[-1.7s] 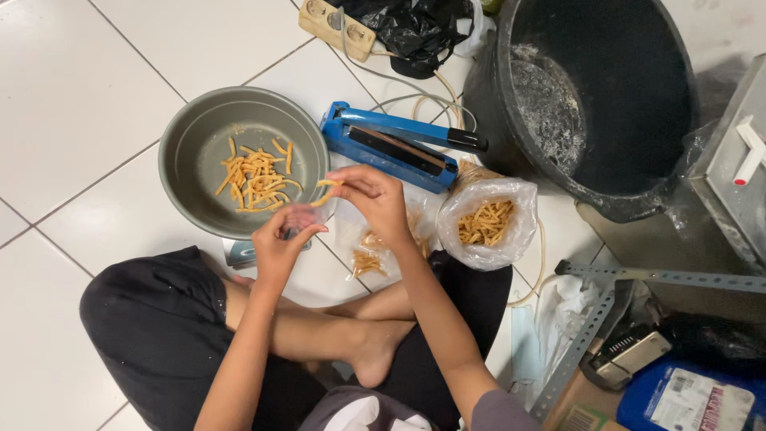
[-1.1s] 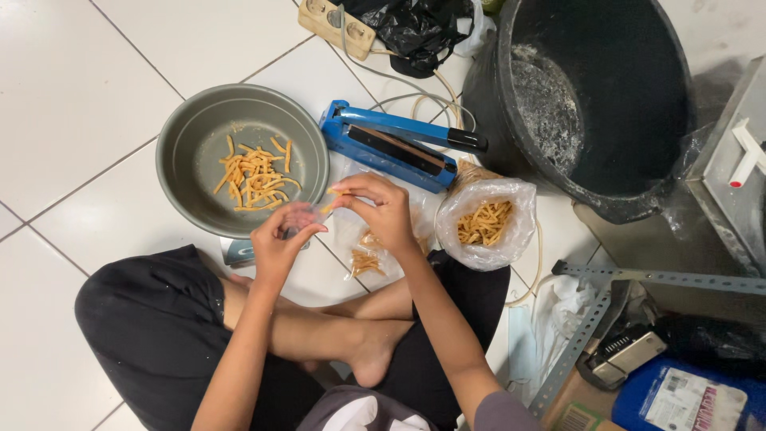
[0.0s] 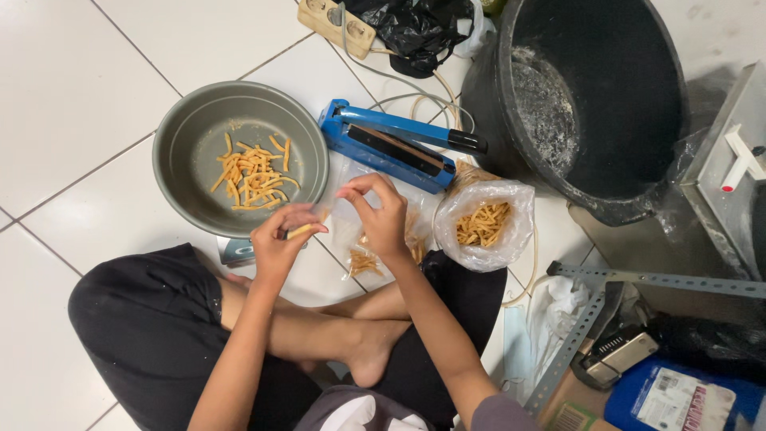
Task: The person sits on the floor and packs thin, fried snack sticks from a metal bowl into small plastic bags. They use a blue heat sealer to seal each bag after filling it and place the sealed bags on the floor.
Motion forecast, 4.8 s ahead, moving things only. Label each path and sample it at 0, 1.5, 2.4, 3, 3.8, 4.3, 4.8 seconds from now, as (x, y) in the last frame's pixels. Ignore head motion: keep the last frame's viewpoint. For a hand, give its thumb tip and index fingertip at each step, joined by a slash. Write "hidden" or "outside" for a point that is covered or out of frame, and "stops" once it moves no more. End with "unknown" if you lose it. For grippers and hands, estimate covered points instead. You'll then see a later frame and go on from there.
small clear plastic bag: (308, 217) (309, 218) (311, 217) (313, 219) (376, 261) (360, 236) (256, 155)
few short fried snack sticks: (302, 230) (337, 203) (336, 212) (331, 218) (377, 275) (364, 243) (270, 153)
left hand: (327, 228)/(310, 206) (328, 226)/(310, 207) (325, 222)/(312, 203) (328, 225)/(316, 205) (371, 261)/(375, 254) (353, 227)/(362, 211) (266, 139)/(267, 126)
right hand: (338, 189)/(346, 187) (348, 200)/(337, 188) (345, 210)/(338, 204) (341, 213)/(341, 208) (391, 258)/(388, 259) (373, 207)/(368, 207) (305, 189)/(295, 184)

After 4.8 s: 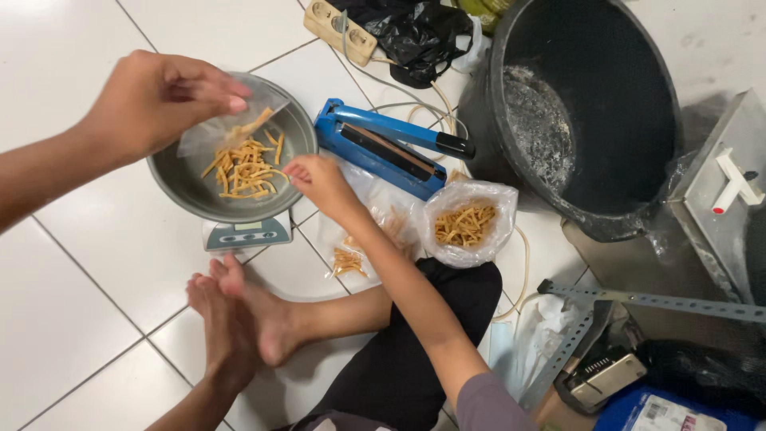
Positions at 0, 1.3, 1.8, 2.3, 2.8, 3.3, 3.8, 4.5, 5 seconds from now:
small clear plastic bag: (233, 127) (236, 157) (255, 161) (260, 165) (265, 169) (265, 172) (268, 184) (266, 186) (251, 171)
long curved fried snack stick: (274, 171) (299, 132) (310, 134) (304, 140) (308, 135) (294, 146) (288, 165) (270, 181) (243, 174)
left hand: (244, 111)/(247, 101) (244, 162)/(229, 142) (268, 166)/(253, 142) (274, 169)/(263, 148) (275, 172)/(262, 151) (274, 173)/(260, 153) (280, 182)/(267, 164) (276, 182)/(263, 167) (282, 198)/(273, 181)
right hand: (292, 180)/(282, 174) (304, 139)/(301, 127) (325, 146)/(315, 138) (323, 150)/(311, 146) (314, 142)/(324, 139) (295, 164)/(293, 129) (288, 179)/(282, 160) (281, 183)/(280, 172) (257, 157)/(256, 161)

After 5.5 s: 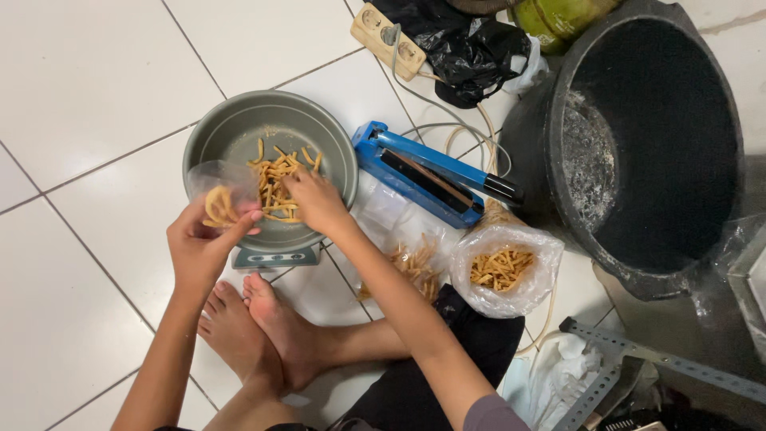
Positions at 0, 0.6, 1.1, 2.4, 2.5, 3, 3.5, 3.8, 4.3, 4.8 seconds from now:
small clear plastic bag: (223, 196) (249, 206) (268, 214) (283, 227) (284, 230) (278, 220) (276, 223) (241, 203) (260, 211) (274, 225)
long curved fried snack stick: (213, 201) (235, 209) (258, 217) (279, 227) (283, 231) (277, 225) (272, 226) (233, 209) (255, 218) hidden
small bunch of fried snack sticks: (287, 180) (313, 166) (294, 202) (291, 206) (291, 202) (307, 196) (287, 217) hidden hidden hidden
pinch of fried snack sticks: hidden hidden hidden hidden hidden hidden hidden (295, 177) (309, 159) (280, 222)
left hand: (264, 216)/(242, 200) (278, 224)/(258, 210) (293, 235)/(279, 212) (307, 245)/(293, 216) (316, 248)/(302, 219) (302, 237)/(293, 216) (295, 233)/(291, 212) (266, 216)/(250, 192) (292, 232)/(267, 197) (301, 237)/(289, 206)
right hand: (298, 213)/(286, 183) (322, 176)/(325, 167) (316, 200)/(307, 197) (306, 214)/(307, 204) (305, 212)/(305, 202) (319, 195)/(319, 194) (314, 207)/(309, 214) (302, 199)/(302, 199) (309, 152)/(302, 130) (274, 211)/(275, 205)

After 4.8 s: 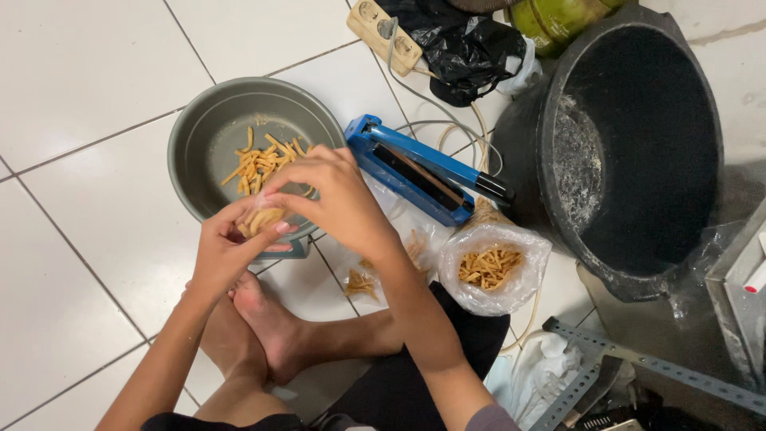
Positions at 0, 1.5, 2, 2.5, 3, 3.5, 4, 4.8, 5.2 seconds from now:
small clear plastic bag: (262, 217) (237, 205) (291, 216) (345, 232) (393, 222) (398, 213) (402, 200) (399, 192) (399, 194)
left hand: (290, 229)/(278, 198) (260, 217)/(242, 183) (288, 210)/(297, 205) (337, 218)/(358, 215) (422, 221)/(419, 209) (412, 198)/(412, 197) (417, 194)/(411, 191) (417, 199)/(403, 187) (418, 196)/(399, 186)
right hand: (263, 201)/(263, 195) (258, 179)/(256, 171) (316, 211)/(317, 207) (378, 236)/(373, 227) (422, 232)/(434, 218) (425, 204)/(424, 199) (430, 189)/(432, 185) (465, 145)/(462, 162) (462, 150)/(452, 180)

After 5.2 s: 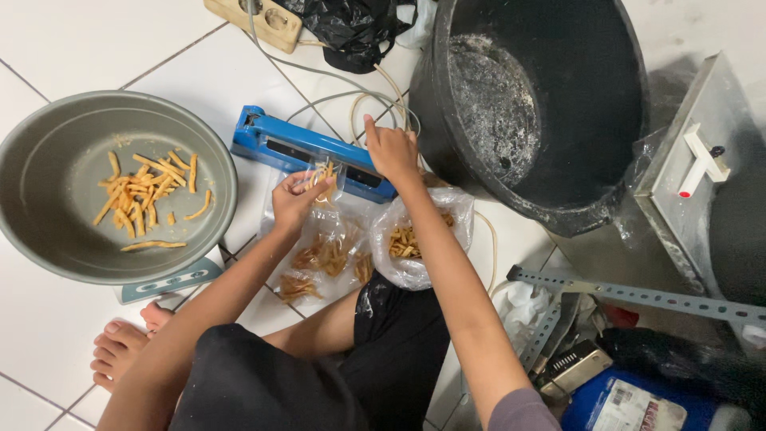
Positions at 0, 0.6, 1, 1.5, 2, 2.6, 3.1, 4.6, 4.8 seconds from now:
small clear plastic bag: (323, 181) (321, 169) (325, 162) (337, 165) (338, 182) (343, 263) (313, 258) stops
small clear plastic bag: hidden hidden hidden hidden hidden hidden hidden (310, 248) (282, 229)
left hand: (333, 180)/(315, 174) (333, 178)/(308, 173) (332, 179)/(306, 173) (331, 179)/(306, 174) (329, 177)/(313, 170) (334, 242)/(322, 219) (276, 268)/(279, 242) (287, 248)/(286, 232) (271, 233)/(271, 222)
right hand: (364, 120)/(367, 154) (362, 125)/(367, 156) (358, 125)/(359, 149) (359, 124)/(363, 151) (406, 125)/(383, 120) (334, 246)/(335, 240) (356, 239)/(354, 231) (341, 241)/(340, 232) (327, 262)/(338, 246)

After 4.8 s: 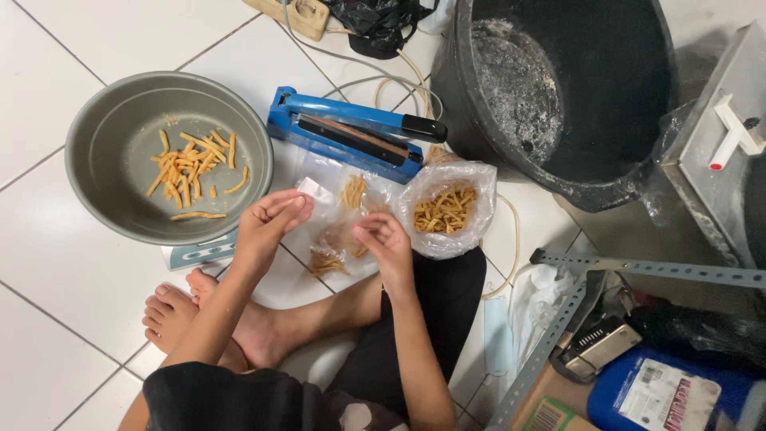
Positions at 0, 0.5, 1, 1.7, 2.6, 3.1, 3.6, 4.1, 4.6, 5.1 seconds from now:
small clear plastic bag: (314, 198) (313, 220) (311, 229) (308, 229) (306, 242) (315, 240) (322, 253) (311, 247) (114, 186) (136, 176)
handful of fried snack sticks: hidden hidden hidden hidden hidden hidden hidden hidden (183, 159) (186, 137)
left hand: (304, 200)/(303, 191) (320, 233)/(305, 195) (325, 241)/(310, 197) (324, 240)/(325, 217) (333, 254)/(338, 211) (331, 255)/(336, 224) (344, 279)/(352, 239) (331, 259)/(335, 237) (143, 183)/(118, 158) (160, 177)/(126, 143)
right hand: (355, 230)/(365, 216) (326, 233)/(317, 222) (319, 236)/(325, 234) (319, 233)/(322, 230) (324, 251)/(307, 248) (330, 257)/(322, 246) (338, 270)/(332, 268) (424, 219)/(422, 215) (202, 171)/(176, 138) (177, 139)/(178, 131)

